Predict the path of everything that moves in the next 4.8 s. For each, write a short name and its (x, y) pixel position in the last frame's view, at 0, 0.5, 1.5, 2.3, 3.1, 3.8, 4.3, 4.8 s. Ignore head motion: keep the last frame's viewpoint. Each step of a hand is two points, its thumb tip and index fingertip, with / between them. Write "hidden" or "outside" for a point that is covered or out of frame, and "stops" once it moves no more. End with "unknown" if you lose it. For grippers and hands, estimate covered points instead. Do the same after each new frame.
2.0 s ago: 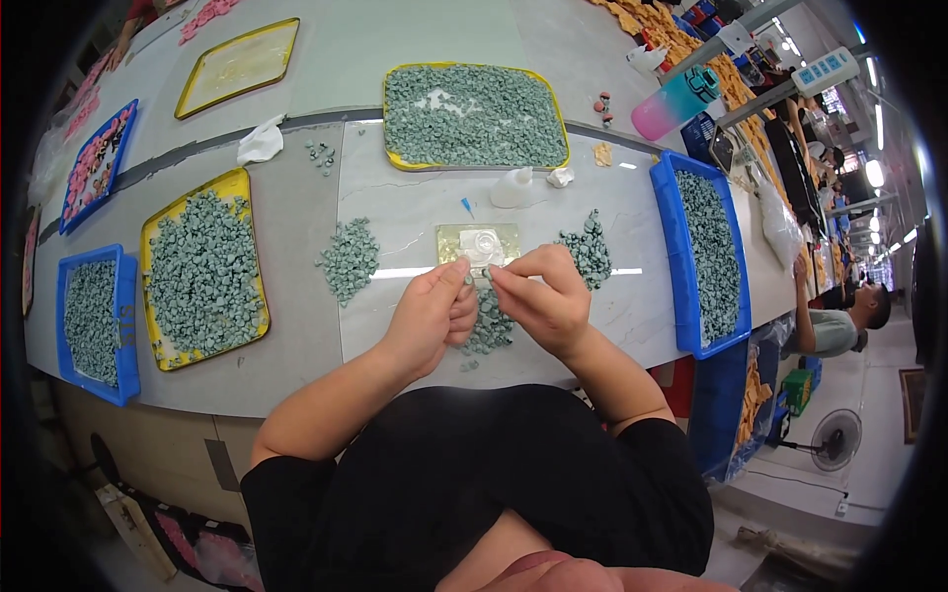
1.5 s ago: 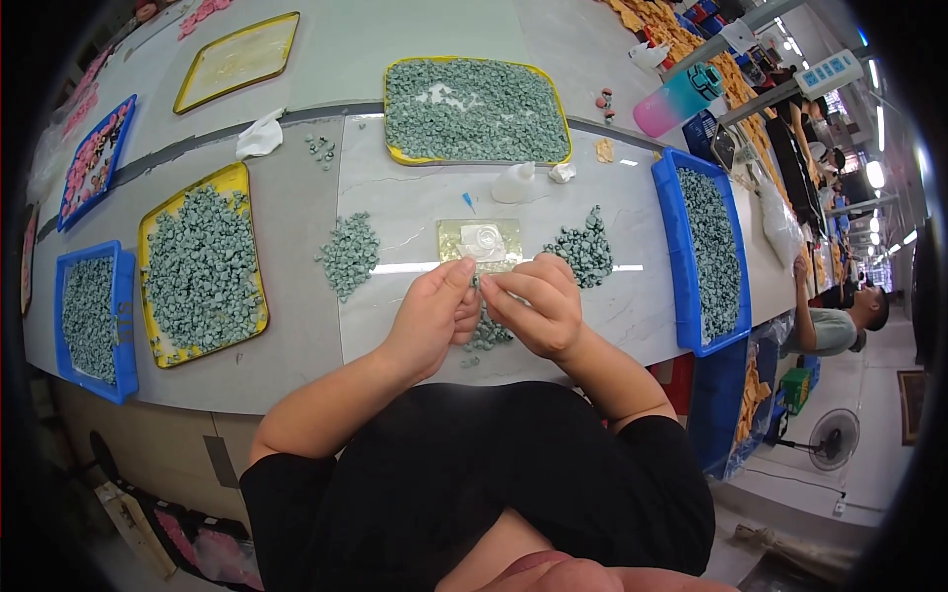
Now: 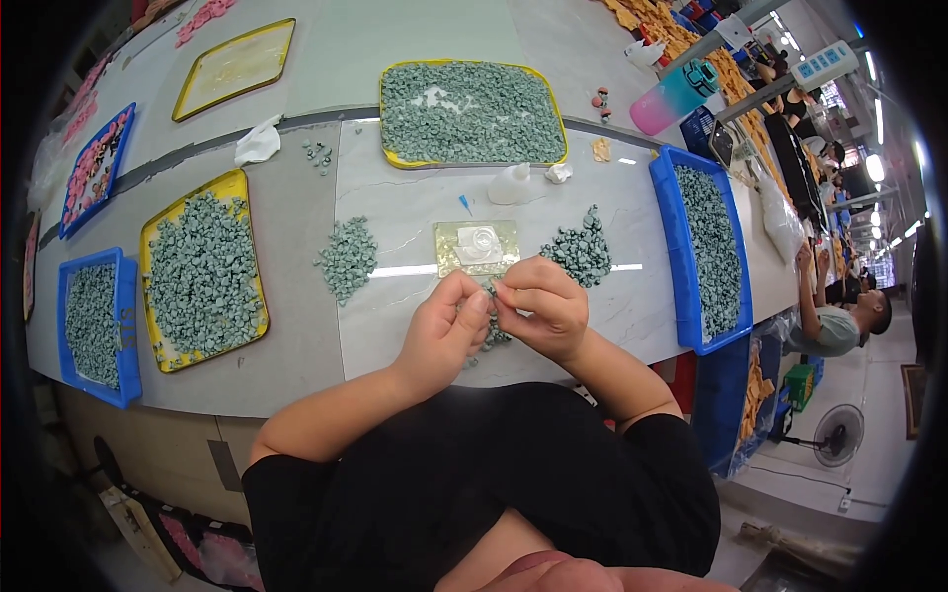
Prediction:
small green plastic part: (492, 289) (489, 292) (488, 293) (501, 298) (502, 294) (500, 310) stops
left hand: (482, 299)/(483, 310) (482, 306)/(481, 315) (482, 307)/(484, 324) (488, 309)/(493, 324) (487, 305)/(490, 322) (489, 322)/(490, 343) stops
right hand: (497, 297)/(501, 293) (495, 305)/(501, 297) (498, 301)/(496, 285) (510, 307)/(515, 296) (514, 306)/(514, 294) (506, 319)/(509, 312) stops

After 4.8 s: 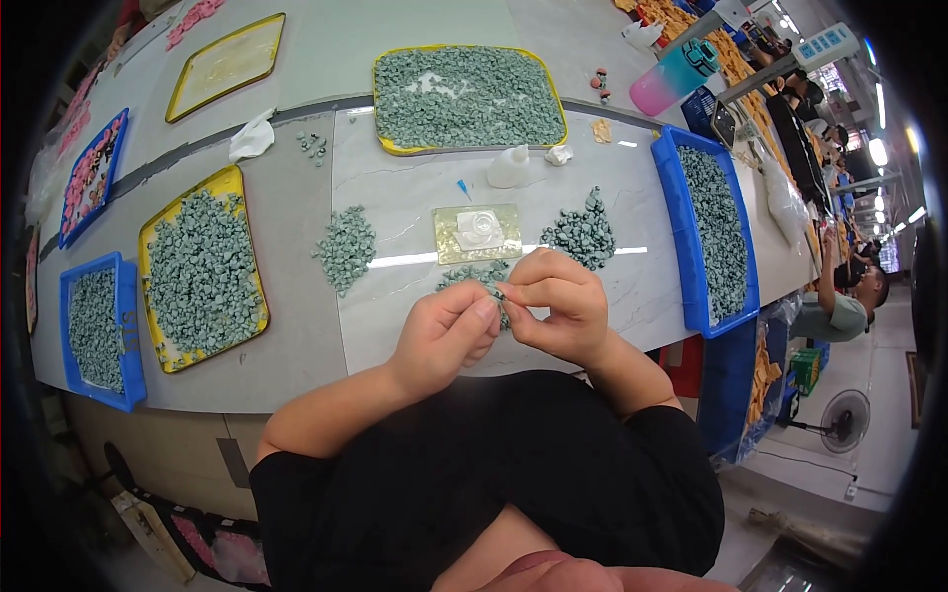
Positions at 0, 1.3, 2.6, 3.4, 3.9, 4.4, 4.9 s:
small white glue bottle: (508, 170) (508, 170) (508, 170) (534, 182) (523, 211) stops
handful of green plastic pieces: hidden hidden (469, 309) (414, 255) (417, 258) (417, 257) (409, 251)
left hand: (485, 303)/(486, 332) (488, 295)/(488, 330) (489, 307)/(473, 321) (418, 232)/(430, 230) (422, 233)/(431, 233) (424, 231)/(432, 232) (411, 228)/(429, 218)
right hand: (505, 304)/(506, 296) (511, 299)/(510, 289) (552, 253)/(543, 245) (522, 196)/(530, 170) (545, 220)/(525, 195) (548, 213)/(523, 196) (540, 219)/(528, 190)

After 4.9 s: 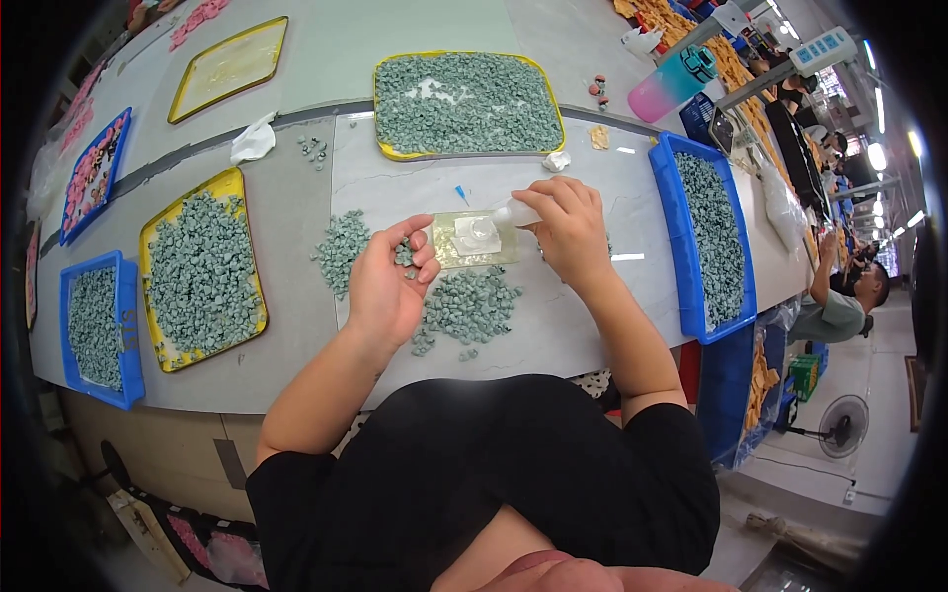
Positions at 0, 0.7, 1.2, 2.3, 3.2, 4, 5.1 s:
small white glue bottle: (520, 213) (504, 176) stops
handful of green plastic pieces: (404, 255) (438, 283) (448, 295) hidden (434, 275) (430, 272) hidden
small green plastic part: hidden hidden hidden (484, 269) (484, 231) (484, 230) (493, 237)
left hand: (407, 232)/(424, 223) (443, 244)/(453, 236) (463, 258)/(472, 251) (475, 265)/(485, 275) (464, 258)/(465, 261) (456, 257)/(456, 257) (458, 254)/(467, 266)
right hand: (534, 224)/(522, 196) (501, 191)/(505, 161) (556, 239)/(550, 234) (502, 284)/(495, 267) (504, 251)/(494, 233) (502, 251)/(493, 232) (502, 243)/(498, 243)

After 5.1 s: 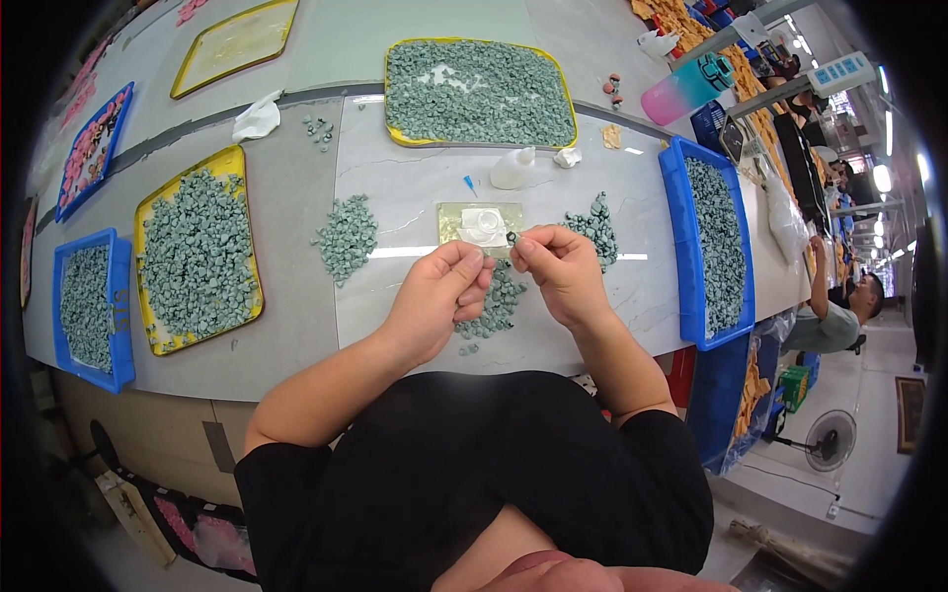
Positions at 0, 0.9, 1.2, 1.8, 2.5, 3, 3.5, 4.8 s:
small green plastic part: (512, 237) (501, 266) (508, 275) (504, 272) hidden hidden hidden hidden
small green plastic part: hidden hidden hidden hidden hidden (542, 243) (496, 268) (495, 226)
left hand: (477, 254)/(484, 267) (486, 270)/(492, 283) (493, 279)/(495, 291) (494, 285)/(493, 294) (502, 291)/(495, 300) (485, 267)/(503, 268) (496, 276)/(506, 282) (480, 264)/(480, 266)
right hand: (522, 243)/(517, 243) (513, 287)/(515, 270) (515, 292)/(518, 277) (515, 289)/(515, 271) (547, 264)/(533, 247) (550, 249)/(545, 236) (518, 283)/(508, 265) (517, 250)/(504, 225)

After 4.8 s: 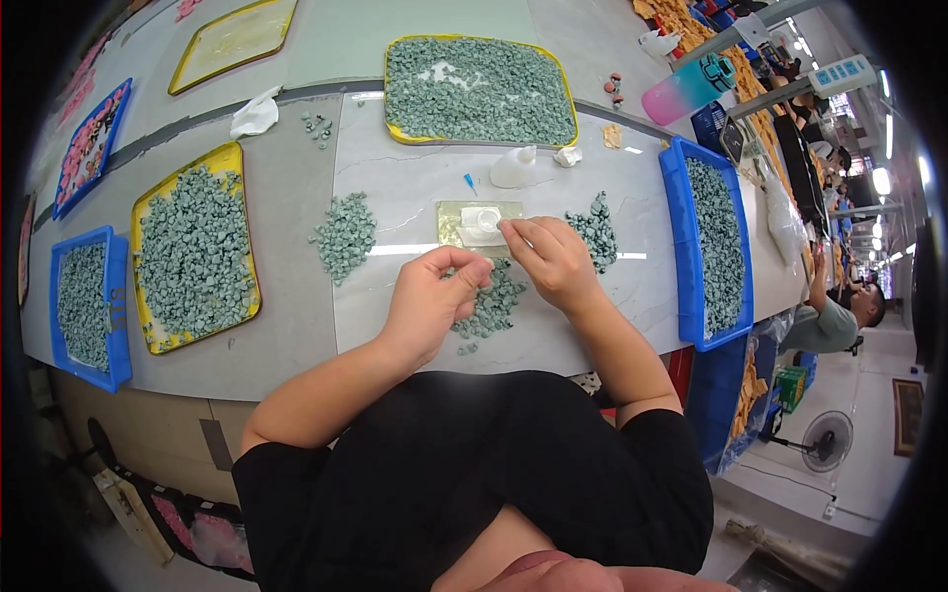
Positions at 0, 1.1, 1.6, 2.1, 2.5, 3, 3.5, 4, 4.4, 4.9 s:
small green plastic part: (499, 225) (503, 257) (484, 265) (480, 272) (490, 274) hidden hidden hidden hidden hidden
small green plastic part: hidden hidden hidden hidden hidden hidden (521, 238) (499, 272) (507, 226) (498, 228)
left hand: (484, 263)/(484, 265) (466, 251)/(471, 274) (468, 253)/(472, 277) (468, 262)/(469, 283) (480, 271)/(475, 288) (483, 269)/(483, 289) (481, 263)/(497, 275) (492, 270)/(499, 280) (478, 261)/(492, 257) (472, 257)/(473, 269)
right hand: (521, 249)/(509, 224) (513, 265)/(506, 265) (498, 290)/(496, 268) (492, 287)/(489, 277) (500, 288)/(496, 275) (571, 226)/(564, 217) (530, 250)/(530, 232) (512, 286)/(512, 275) (523, 247)/(516, 231) (516, 249)/(508, 231)

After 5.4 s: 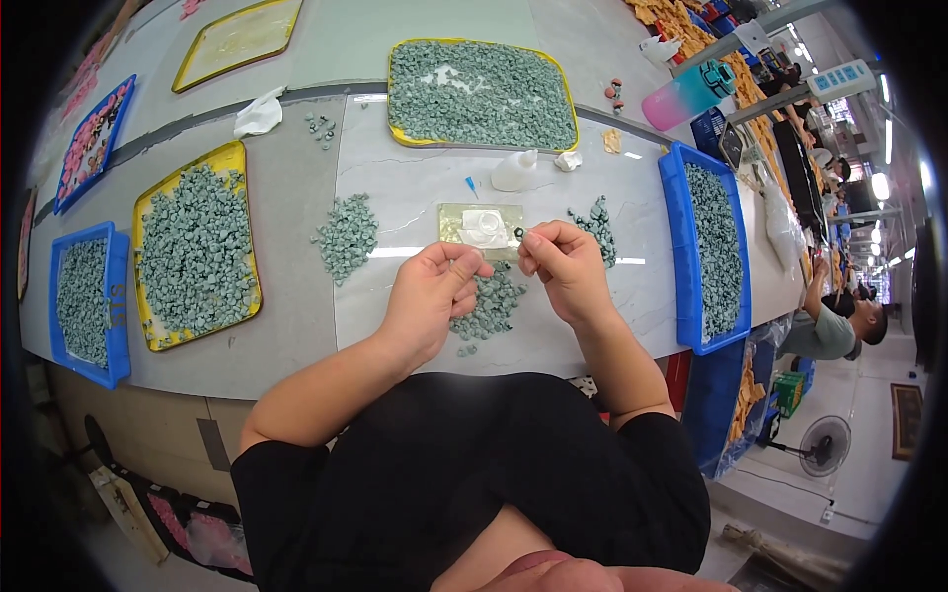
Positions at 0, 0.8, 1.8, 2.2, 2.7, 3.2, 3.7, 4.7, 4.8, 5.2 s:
small green plastic part: (520, 234) (483, 264) (501, 266) (500, 268) hidden hidden hidden hidden hidden hidden
small green plastic part: hidden hidden hidden hidden hidden (531, 233) (497, 263) (498, 230) (498, 228) (512, 228)
left hand: (472, 251)/(476, 257) (468, 253)/(472, 276) (487, 273)/(495, 287) (493, 277)/(495, 288) (492, 288)/(500, 295) (483, 262)/(498, 274) (489, 264)/(498, 273) (477, 263)/(486, 263) (478, 264)/(486, 262) (473, 259)/(475, 260)
right hand: (531, 238)/(527, 242) (501, 287)/(495, 266) (508, 275)/(511, 262) (509, 280)/(506, 261) (577, 210)/(577, 198) (545, 239)/(538, 229) (508, 274)/(504, 255) (518, 254)/(507, 229) (517, 255)/(506, 229) (521, 239)/(519, 224)

